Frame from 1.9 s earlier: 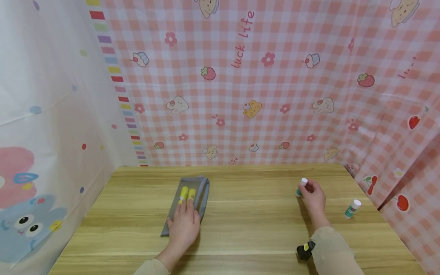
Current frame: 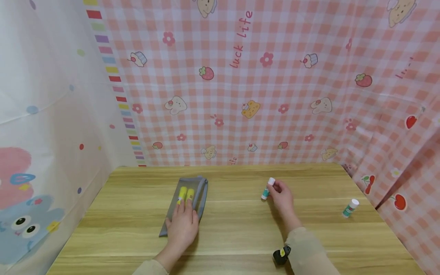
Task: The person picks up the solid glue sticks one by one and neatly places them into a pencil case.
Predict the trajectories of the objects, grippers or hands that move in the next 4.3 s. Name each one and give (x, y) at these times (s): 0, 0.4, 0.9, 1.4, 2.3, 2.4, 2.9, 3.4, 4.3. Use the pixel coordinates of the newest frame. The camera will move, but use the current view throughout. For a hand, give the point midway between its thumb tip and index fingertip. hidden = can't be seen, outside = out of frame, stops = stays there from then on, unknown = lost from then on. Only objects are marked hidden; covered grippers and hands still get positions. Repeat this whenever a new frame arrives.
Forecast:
green glue stick with white cap: (267, 189) (257, 191) (241, 194) (230, 197) (208, 201) (206, 201) (203, 203) (201, 204) hidden
right hand: (265, 182) (255, 184) (240, 186) (229, 188) (208, 193) (206, 193) (203, 194) (202, 196) (199, 198)

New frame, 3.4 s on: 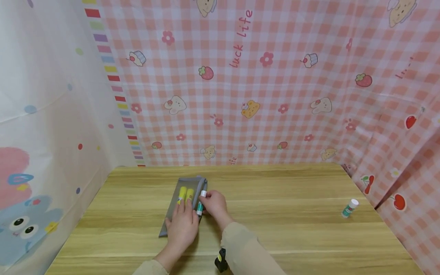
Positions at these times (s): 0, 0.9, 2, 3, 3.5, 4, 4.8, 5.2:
right hand: (201, 196) (198, 198) (206, 196) (224, 195) (242, 193) (266, 195) (306, 198) (319, 200)

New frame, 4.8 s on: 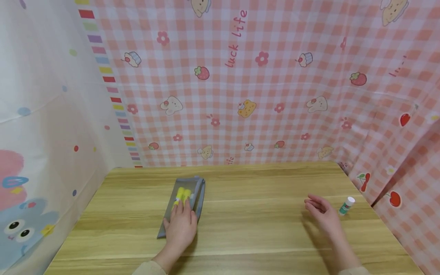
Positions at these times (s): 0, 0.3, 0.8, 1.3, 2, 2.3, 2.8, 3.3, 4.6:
green glue stick with white cap: (346, 205) (346, 205) (346, 205) (346, 205) (346, 205) (346, 206) (346, 206) (339, 206) (297, 195)
right hand: (303, 197) (316, 198) (333, 200) (347, 200) (344, 197) (340, 196) (341, 199) (336, 197) (295, 188)

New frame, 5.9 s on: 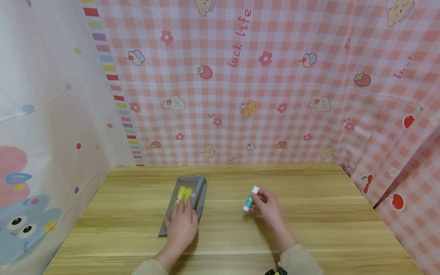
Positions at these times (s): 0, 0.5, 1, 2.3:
green glue stick with white cap: (251, 199) (240, 202) (228, 206) (204, 203)
right hand: (250, 192) (239, 195) (227, 198) (204, 195)

